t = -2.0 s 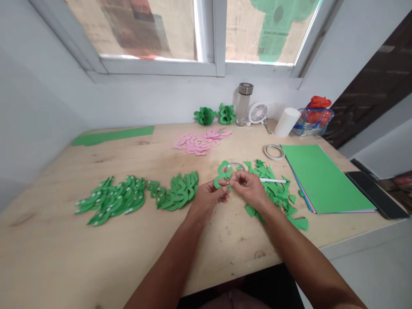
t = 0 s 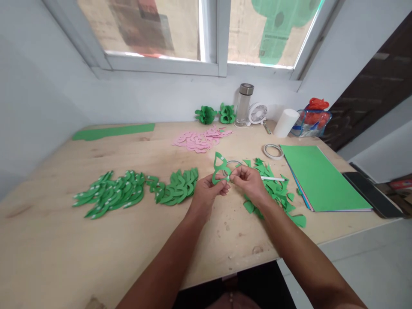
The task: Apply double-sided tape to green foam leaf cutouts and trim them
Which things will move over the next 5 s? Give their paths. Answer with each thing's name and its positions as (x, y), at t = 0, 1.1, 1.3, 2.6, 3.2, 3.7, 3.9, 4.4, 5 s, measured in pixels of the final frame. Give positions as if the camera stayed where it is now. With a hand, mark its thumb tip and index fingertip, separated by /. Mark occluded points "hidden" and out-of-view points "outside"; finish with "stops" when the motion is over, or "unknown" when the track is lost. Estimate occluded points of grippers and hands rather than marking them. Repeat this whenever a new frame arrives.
green foam leaf cutout: (221, 168) (224, 169) (222, 169) (224, 169) (224, 168) (227, 168) (227, 169) (225, 178) (232, 185)
left hand: (228, 182)/(226, 180) (229, 183)/(228, 182) (227, 183)/(226, 177) (228, 182)/(225, 179) (227, 181)/(224, 177) (230, 183)/(227, 181) (229, 180)/(224, 177) (225, 178)/(224, 182) (231, 183)/(231, 188)
right hand: (230, 177)/(234, 179) (232, 177)/(234, 179) (231, 177)/(235, 179) (231, 179)/(232, 180) (231, 176)/(232, 179) (232, 174)/(231, 167) (230, 176)/(230, 167) (228, 177)/(227, 174) (231, 174)/(232, 180)

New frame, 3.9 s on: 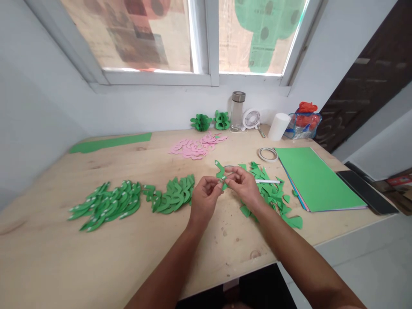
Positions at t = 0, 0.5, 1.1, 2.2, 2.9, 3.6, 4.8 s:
green foam leaf cutout: (221, 174) (220, 182) (228, 189) (149, 204) (147, 202) (158, 196) (158, 196)
left hand: (223, 185)/(219, 182) (220, 182)/(219, 187) (226, 188)/(226, 192) (150, 198)/(147, 207) (149, 206)/(145, 203) (159, 216)/(156, 207) (175, 215)/(175, 210)
right hand: (225, 181)/(224, 172) (222, 182)/(222, 179) (225, 178)/(227, 184) (229, 176)/(226, 180) (228, 176)/(223, 179) (229, 176)/(224, 179) (225, 184)/(221, 185)

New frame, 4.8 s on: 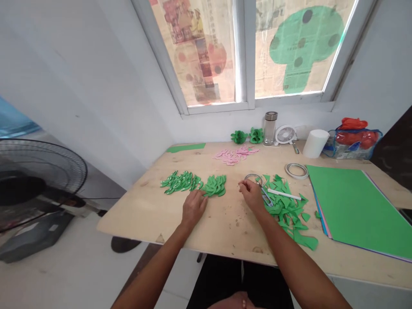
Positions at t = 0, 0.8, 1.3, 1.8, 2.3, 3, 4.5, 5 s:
green foam leaf cutout: hidden (210, 191) (223, 185) (234, 187) (235, 185) (235, 182) hidden hidden
left hand: (206, 198)/(206, 196) (204, 194)/(206, 196) (214, 194)/(217, 193) (228, 198)/(229, 194) (236, 184)/(235, 187) (234, 181)/(234, 184) unknown
right hand: (241, 185)/(238, 186) (236, 189)/(234, 188) (231, 187)/(229, 195) (235, 187)/(233, 193) (237, 187)/(237, 194) (259, 170)/(258, 173) unknown

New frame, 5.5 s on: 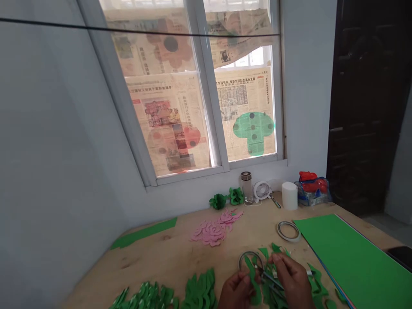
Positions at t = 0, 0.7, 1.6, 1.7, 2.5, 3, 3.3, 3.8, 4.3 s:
right hand: (273, 257)/(270, 269) (256, 258)/(254, 261) (261, 264)/(258, 265) (261, 264)/(258, 264) (260, 264)/(257, 264) (260, 264)/(258, 265) (259, 265)/(257, 265) (256, 264)/(255, 263) (258, 264)/(255, 268)

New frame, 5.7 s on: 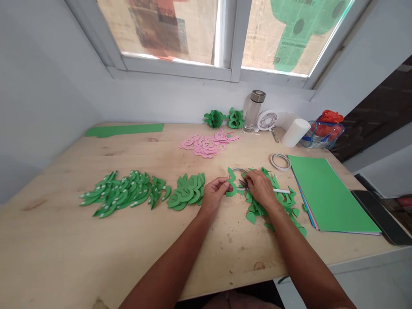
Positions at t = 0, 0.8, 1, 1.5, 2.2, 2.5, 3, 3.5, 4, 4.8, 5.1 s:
green foam leaf cutout: (232, 182) (231, 184) (232, 184) (232, 184) (234, 187) (234, 189) (236, 191) (234, 190) stops
left hand: (230, 183)/(230, 182) (230, 184)/(230, 183) (230, 184)/(231, 184) (230, 185)/(231, 186) (232, 187)/(233, 189) (234, 188)/(234, 191) (234, 189)/(235, 191) (234, 188)/(235, 191) (235, 188)/(234, 190) stops
right hand: (249, 180)/(245, 181) (240, 184)/(238, 184) stops

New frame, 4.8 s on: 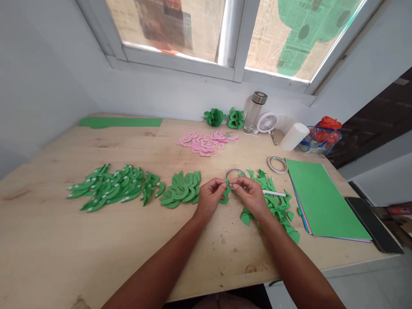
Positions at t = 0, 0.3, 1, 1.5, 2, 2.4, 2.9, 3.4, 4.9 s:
green foam leaf cutout: (226, 191) (227, 192) (227, 193) (230, 188) (230, 189) (230, 189) (230, 190) (230, 191) (230, 200)
left hand: (229, 185)/(227, 188) (230, 186)/(228, 189) (230, 188)/(229, 190) (230, 190)/(230, 193) (230, 190)/(231, 193) (229, 192)/(232, 194) (228, 192)/(230, 194) (228, 193)/(229, 196) (231, 189)/(230, 193)

